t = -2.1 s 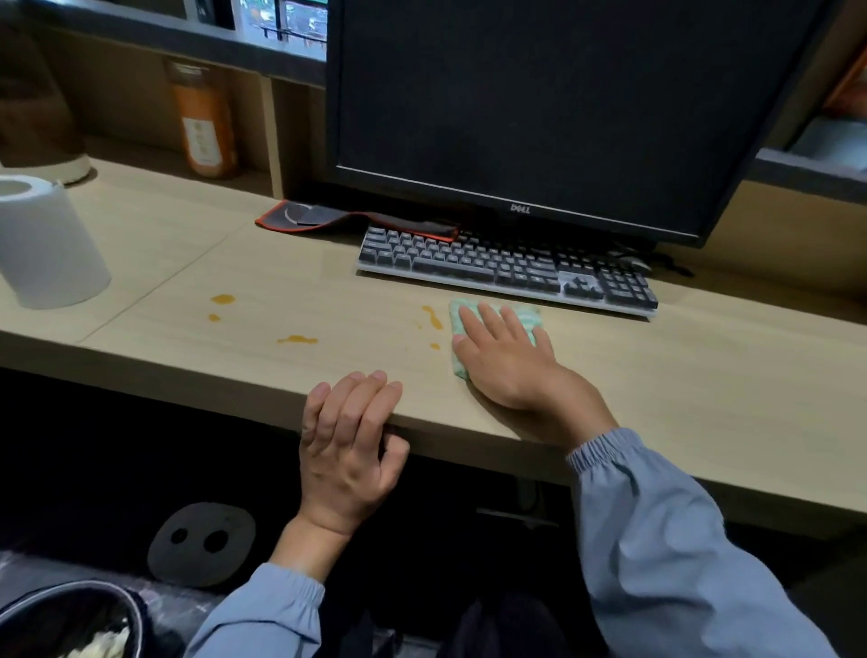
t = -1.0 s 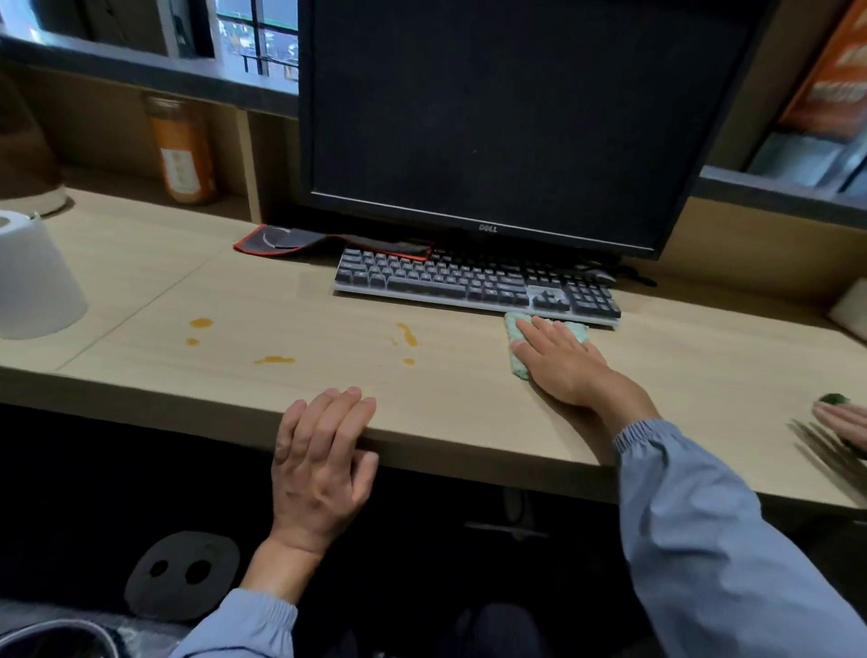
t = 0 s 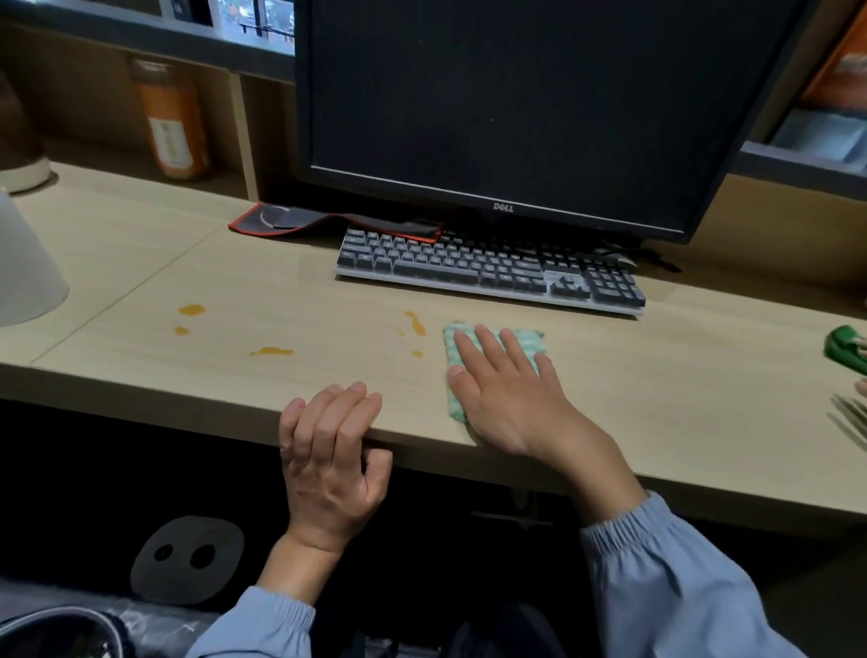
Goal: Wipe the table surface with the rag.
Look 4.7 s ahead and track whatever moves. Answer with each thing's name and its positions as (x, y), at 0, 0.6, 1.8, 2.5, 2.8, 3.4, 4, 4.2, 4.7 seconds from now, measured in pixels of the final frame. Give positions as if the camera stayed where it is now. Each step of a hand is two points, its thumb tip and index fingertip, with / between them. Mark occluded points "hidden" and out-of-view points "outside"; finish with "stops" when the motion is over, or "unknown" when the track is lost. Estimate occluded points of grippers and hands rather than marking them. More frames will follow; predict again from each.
green and white rag: (494, 373) (614, 347) (605, 416) (500, 417) (430, 368) (430, 381) (391, 337) (427, 369) (384, 320)
left hand: (370, 435)/(371, 391) (365, 430)/(369, 390) (367, 433)/(367, 389) (355, 443)/(360, 389) (324, 437)/(329, 379) stops
right hand: (460, 366)/(460, 327) (582, 340)/(584, 314) (569, 405)/(564, 359) (458, 416)/(453, 362) (397, 362)/(393, 321) (400, 382)/(391, 337) (355, 338)/(350, 302) (398, 364)/(389, 325) (347, 317)/(349, 286)

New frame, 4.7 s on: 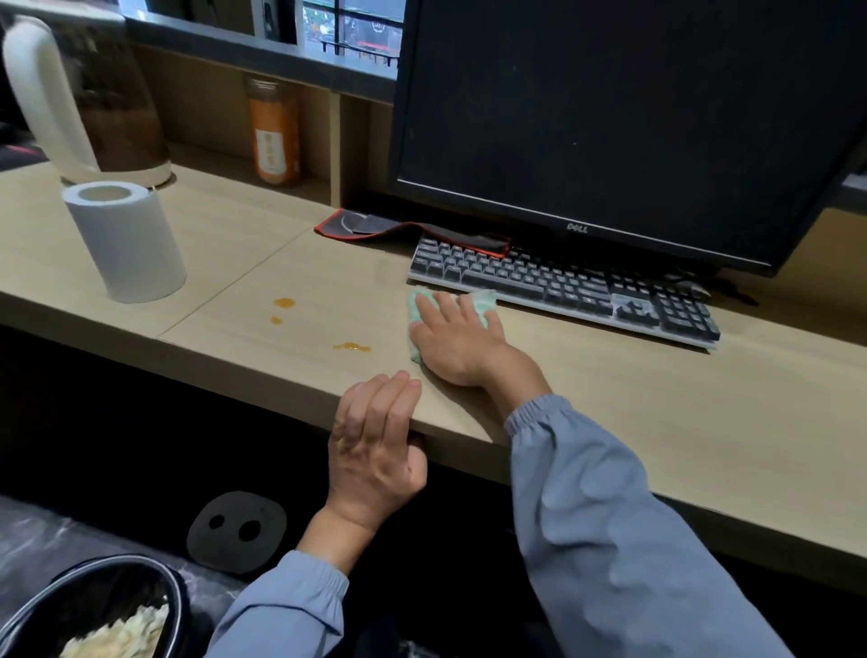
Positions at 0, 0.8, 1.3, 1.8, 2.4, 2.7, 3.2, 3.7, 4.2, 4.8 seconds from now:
green and white rag: (452, 327) (466, 362) (443, 347) (448, 335) (455, 339) (460, 386) (420, 380) (414, 348) (444, 324) (448, 339)
left hand: (396, 434)/(407, 374) (391, 435)/(403, 377) (396, 438)/(408, 382) (296, 411)/(297, 361) (292, 416)/(293, 351) (291, 412)/(295, 351) stops
right hand: (419, 321)/(421, 292) (439, 360)/(431, 323) (414, 344)/(410, 309) (412, 330)/(414, 300) (416, 334)/(420, 304) (431, 385)/(424, 339) (391, 381)/(382, 336) (380, 344)/(378, 308) (412, 319)/(413, 291) (415, 336)/(415, 302)

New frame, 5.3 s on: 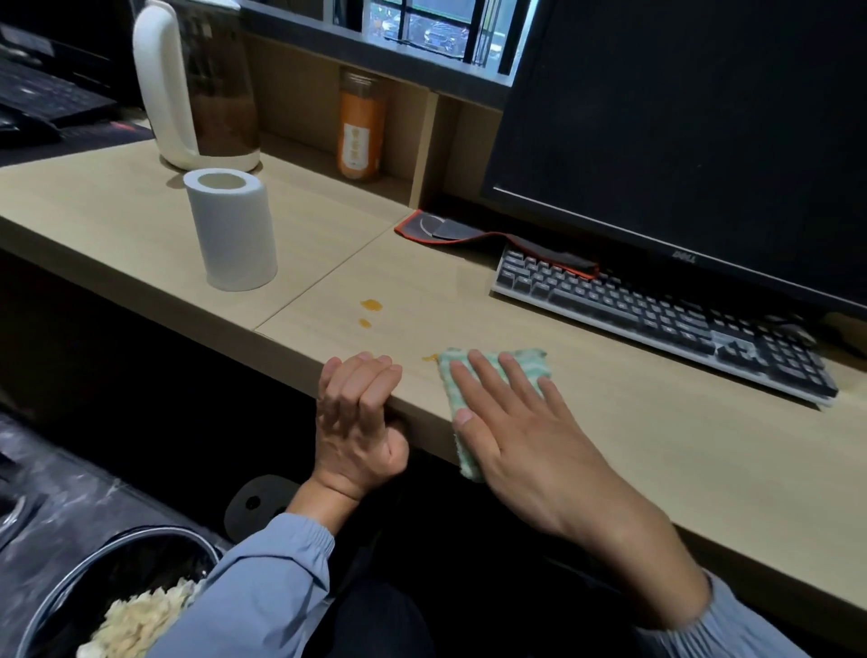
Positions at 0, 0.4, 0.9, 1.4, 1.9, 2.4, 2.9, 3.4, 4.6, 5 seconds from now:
green and white rag: (501, 408) (511, 347) (458, 358) (510, 378) (477, 321) (479, 394) (450, 317) (447, 271) (442, 293) (440, 281)
left hand: (382, 405)/(391, 357) (373, 416)/(389, 356) (376, 409)/(388, 356) (376, 413)/(390, 355) (373, 413)/(388, 357) (376, 417)/(391, 360) (322, 285)/(329, 289) (322, 254)/(331, 265) stops
right hand: (467, 408)/(456, 353) (483, 340)/(480, 306) (429, 349)/(419, 312) (479, 376)/(470, 333) (448, 312)/(446, 284) (440, 393)/(435, 342) (419, 308)/(420, 281) (418, 264)/(422, 246) (413, 284)/(415, 261) (412, 276)/(410, 251)

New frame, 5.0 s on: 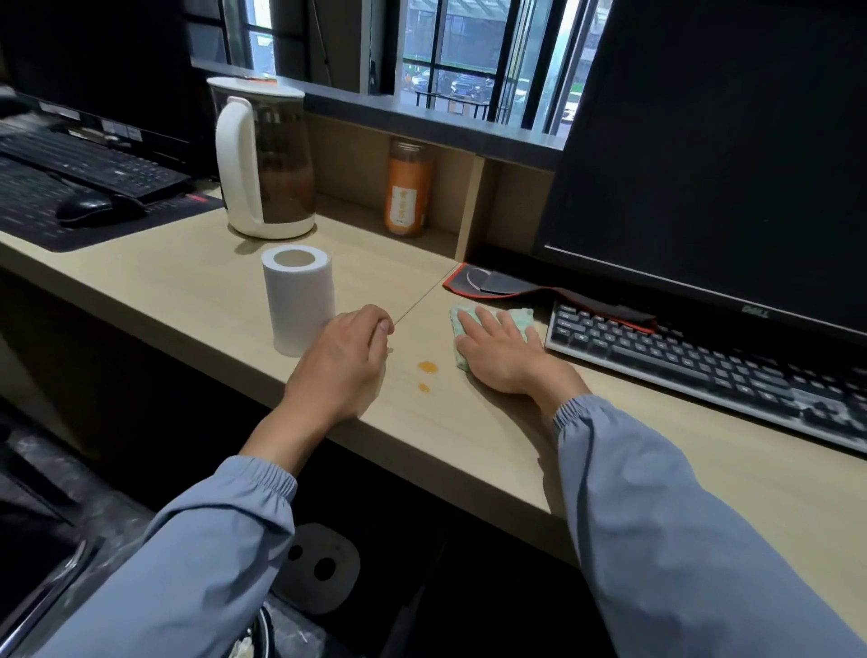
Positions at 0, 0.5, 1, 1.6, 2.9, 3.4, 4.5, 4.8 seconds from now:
green and white rag: (493, 339) (505, 446) (490, 359) (489, 350) (461, 330) (437, 384) (416, 369) (421, 431)
left hand: (379, 322)/(386, 332) (378, 324)/(384, 333) (377, 323)/(385, 336) (380, 325)/(386, 337) (374, 317)/(383, 326) (370, 317)/(379, 323) (354, 303)/(373, 309) (345, 301)/(374, 312)
right hand: (466, 335)/(462, 309) (472, 449)/(459, 395) (459, 352)/(457, 324) (459, 347)/(456, 319) (433, 326)/(428, 301) (411, 385)/(395, 352) (384, 372)/(370, 342) (404, 441)/(373, 397)

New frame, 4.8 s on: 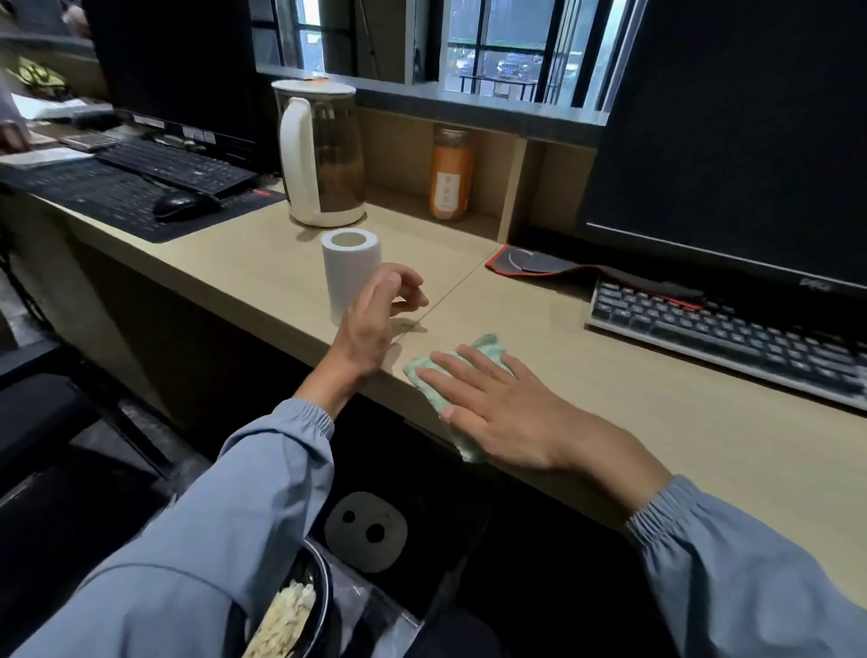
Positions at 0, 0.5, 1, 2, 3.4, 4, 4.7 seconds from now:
green and white rag: (463, 393) (451, 382) (469, 383) (692, 489) outside outside outside
left hand: (395, 276)/(420, 287) (406, 284)/(430, 302) (418, 293)/(437, 312) (521, 398)/(515, 398) (813, 557)/(794, 542) outside outside
right hand: (447, 401)/(420, 363) (440, 421)/(408, 363) (436, 405)/(420, 353) (684, 526)/(650, 450) outside outside outside

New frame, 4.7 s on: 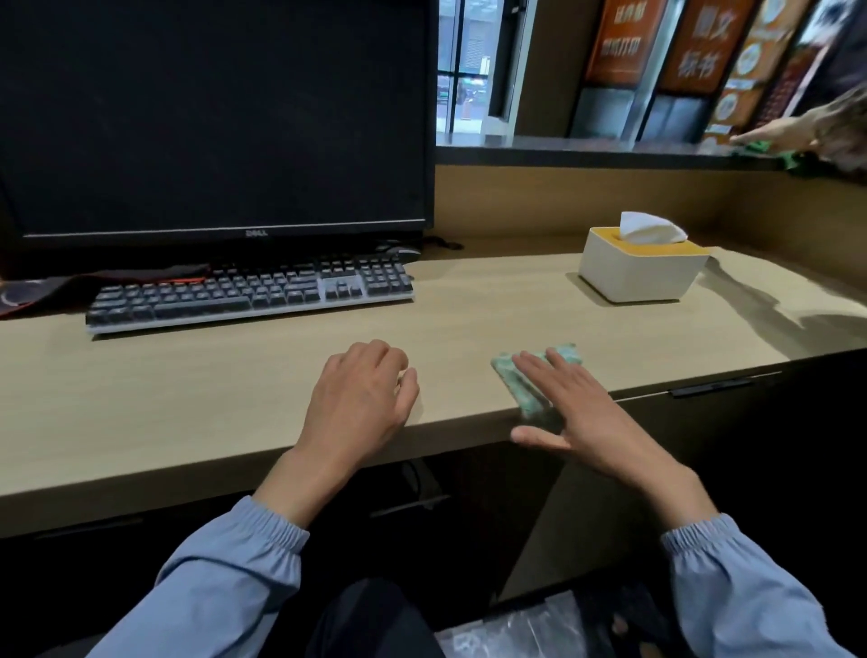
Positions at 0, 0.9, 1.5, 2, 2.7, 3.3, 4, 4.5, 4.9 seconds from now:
green and white rag: (543, 381) (486, 290) (466, 266) (454, 302) (362, 362) (50, 386) (66, 450) (422, 347) (456, 296)
left hand: (403, 372)/(393, 375) (398, 363)/(391, 368) (392, 359)/(392, 366) (390, 364)/(392, 361) (280, 390)/(287, 373) outside outside (300, 374)/(305, 362) (361, 360)/(363, 357)
right hand: (513, 425)/(516, 360) (465, 286)/(462, 274) (447, 258)/(450, 252) (433, 300)/(426, 283) (337, 369)/(327, 340) outside (16, 464)/outside (399, 345)/(390, 321) (435, 292)/(431, 278)

